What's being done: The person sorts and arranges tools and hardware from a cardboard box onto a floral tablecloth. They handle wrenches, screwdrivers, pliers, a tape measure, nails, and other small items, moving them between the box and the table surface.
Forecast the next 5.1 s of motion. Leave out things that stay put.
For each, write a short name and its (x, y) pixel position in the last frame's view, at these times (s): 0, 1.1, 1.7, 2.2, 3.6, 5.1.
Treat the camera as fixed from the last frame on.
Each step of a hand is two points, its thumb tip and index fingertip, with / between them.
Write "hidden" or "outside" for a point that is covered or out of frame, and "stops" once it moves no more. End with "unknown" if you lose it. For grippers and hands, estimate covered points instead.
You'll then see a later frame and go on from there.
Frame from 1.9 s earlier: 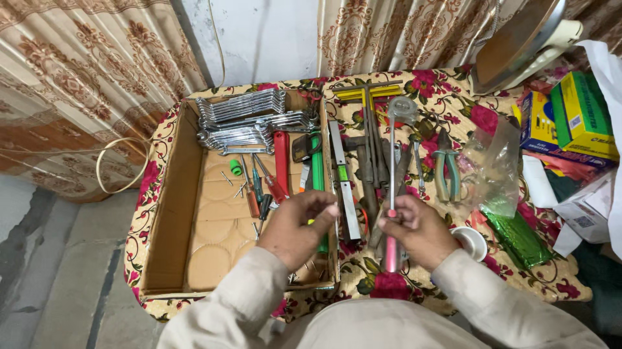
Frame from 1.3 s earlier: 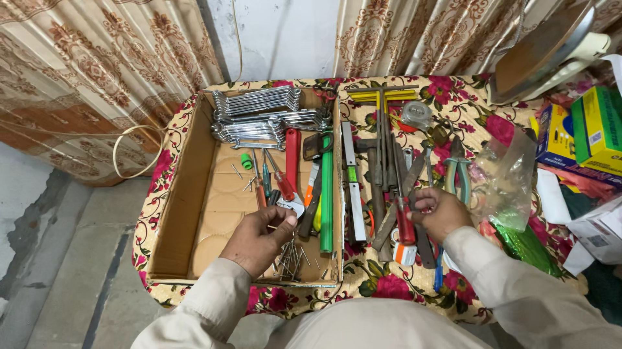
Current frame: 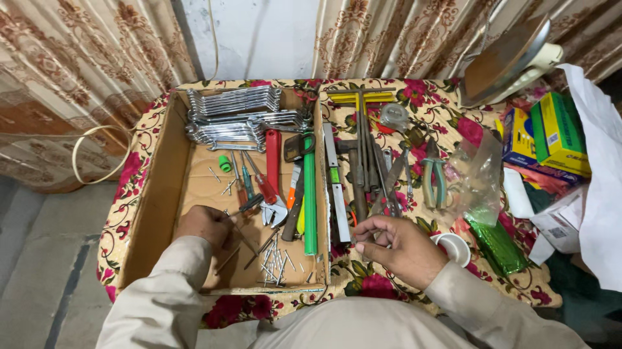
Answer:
small dark-handled screwdriver: (244, 207) (400, 202) (405, 192) hidden hidden hidden
silver drill bit: (245, 240) (245, 240) (245, 240) (245, 240) (280, 232) hidden
left hand: (235, 221)/(231, 229) (358, 247)/(352, 219) (296, 244)/(290, 227) (236, 230)/(229, 228) (249, 215)/(243, 228) (319, 216)/(315, 226)
right hand: (358, 249)/(354, 239) (403, 214)/(400, 213) (420, 195)/(415, 192) (385, 233)/(380, 232) (375, 246)/(371, 246) (471, 237)/(467, 234)

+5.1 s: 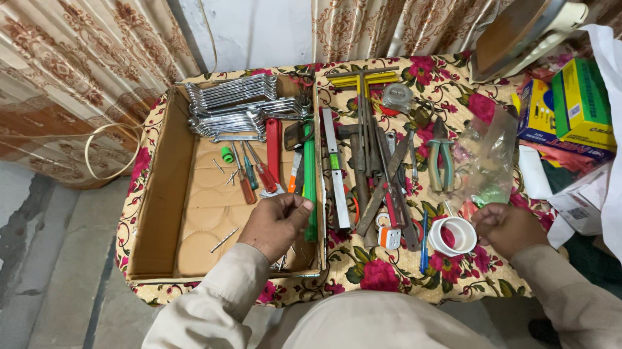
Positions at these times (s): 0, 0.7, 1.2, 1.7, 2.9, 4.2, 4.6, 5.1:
short silver drill bit: (224, 240) (231, 239) (276, 234) (356, 225) hidden hidden hidden hidden
left hand: (310, 206)/(309, 217) (226, 252)/(223, 242) (298, 211)/(295, 210) (364, 228)/(357, 228) (245, 226)/(242, 225) (312, 216)/(310, 215) (288, 216)/(287, 221) (270, 217)/(270, 220)
right hand: (477, 226)/(473, 223) (383, 230)/(381, 227) (359, 222)/(350, 214) (366, 224)/(362, 220) (422, 195)/(419, 193) (445, 194)/(440, 188) (473, 220)/(476, 215) (471, 207)/(477, 209)

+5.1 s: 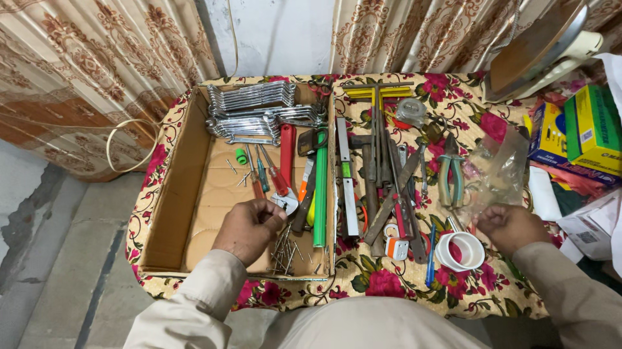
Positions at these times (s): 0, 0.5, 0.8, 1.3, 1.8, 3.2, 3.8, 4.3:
dark flat metal file: (306, 198) (306, 198) (306, 198) (311, 182) (389, 166) (413, 164) stops
green plastic pipe: (320, 188) (320, 188) (320, 188) (320, 188) (320, 188) (315, 185) (400, 166) (461, 175)
left hand: (281, 218)/(280, 221) (273, 246)/(267, 238) (282, 246)/(270, 233) (316, 202)/(304, 211) (371, 239)/(354, 236) (320, 210)/(315, 224) (390, 236)/(355, 246) (353, 237)/(328, 241)
right hand: (478, 223)/(484, 225) (399, 214)/(397, 220) (381, 222)/(380, 230) (372, 229)/(372, 237) (372, 213)/(367, 214) (386, 225)/(381, 222) (392, 207)/(391, 200) (451, 188)/(455, 196)

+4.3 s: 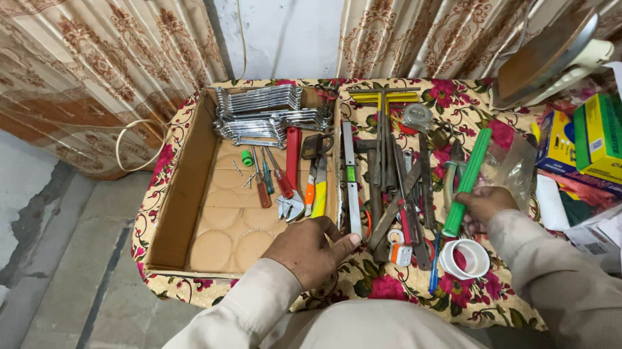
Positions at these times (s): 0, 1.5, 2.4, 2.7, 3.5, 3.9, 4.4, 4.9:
screwdriver with orange-brown handle: (260, 181) (298, 189) (421, 191) (414, 186) stops
small teal-handled screwdriver: (266, 173) (266, 173) (266, 173) (266, 173) (255, 181) (293, 188) (375, 208) (424, 186)
left hand: (358, 240)/(332, 243) (306, 213)/(304, 215) (298, 227)/(295, 225) (281, 212)/(277, 209) (260, 203)/(257, 201) (306, 218)/(305, 214) (358, 259)/(367, 238) (349, 256)/(355, 242)
right hand: (457, 195)/(461, 203) (367, 228)/(360, 223) (428, 209)/(436, 199) (415, 216)/(419, 204) (368, 230)/(370, 214) (351, 229)/(348, 213) (388, 228)/(383, 211) (431, 204)/(433, 197)

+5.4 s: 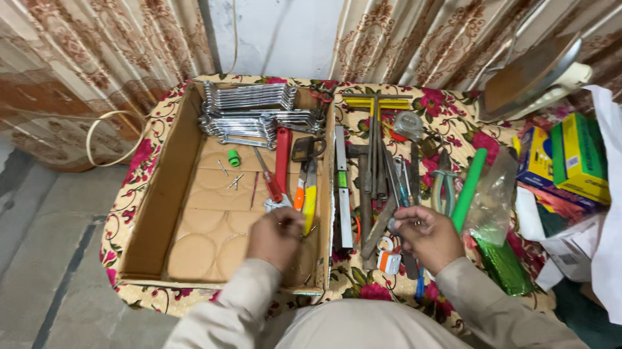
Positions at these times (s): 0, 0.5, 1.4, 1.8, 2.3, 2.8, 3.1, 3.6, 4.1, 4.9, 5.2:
screwdriver with translucent red handle: (269, 178) (273, 172) (373, 198) (401, 223) (409, 201) (403, 193) stops
red-handled adjustable wrench: (282, 172) (282, 172) (282, 172) (282, 172) (282, 172) (282, 172) (282, 172) (282, 172) (281, 176) (385, 188) (421, 205)
left hand: (299, 222)/(301, 219) (290, 199)/(284, 180) (368, 248)/(373, 210) (373, 274)/(374, 261) (337, 265)/(335, 254) (304, 255)/(303, 247) (230, 216)/(230, 206) (291, 223)/(274, 190) (284, 235)/(282, 206) (376, 258)/(378, 204) (355, 269)/(352, 238)
right hand: (397, 229)/(396, 220) (383, 241)/(381, 231) (377, 211)/(365, 208) (388, 227)/(387, 221) (411, 218)/(420, 202) (408, 220)/(413, 207) (381, 234)/(379, 222) (347, 255)/(341, 246) (356, 263)/(350, 254) (383, 214)/(377, 203) (422, 227)/(420, 219)

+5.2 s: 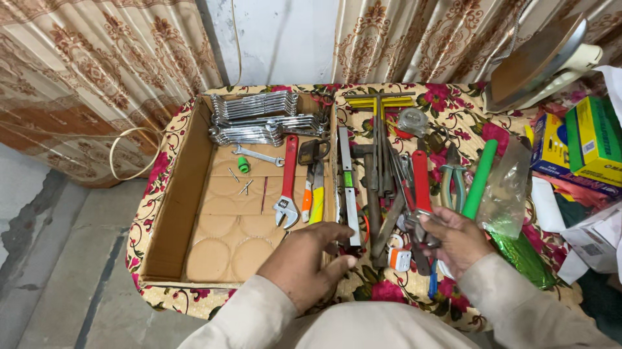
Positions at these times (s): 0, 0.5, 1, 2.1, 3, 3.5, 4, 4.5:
red-handled adjustable wrench: (423, 197) (424, 174) (421, 180) stops
second red-handled adjustable wrench: (289, 181) (289, 181) (289, 181) (287, 176) (285, 182) (327, 199) (399, 199) (379, 206)
left hand: (353, 262)/(349, 233) (325, 253)/(319, 231) (282, 240)/(278, 232) (296, 215)/(295, 191) (314, 253)/(305, 202) (296, 254)/(287, 222) (296, 249)/(284, 229) (286, 240)/(272, 227)
right hand: (424, 219)/(423, 211) (444, 206)/(440, 192) (437, 208)/(433, 197) (370, 243)/(361, 237) (320, 237)/(322, 210) (365, 254)/(359, 228) (421, 243)/(415, 223) (393, 245)/(390, 226)

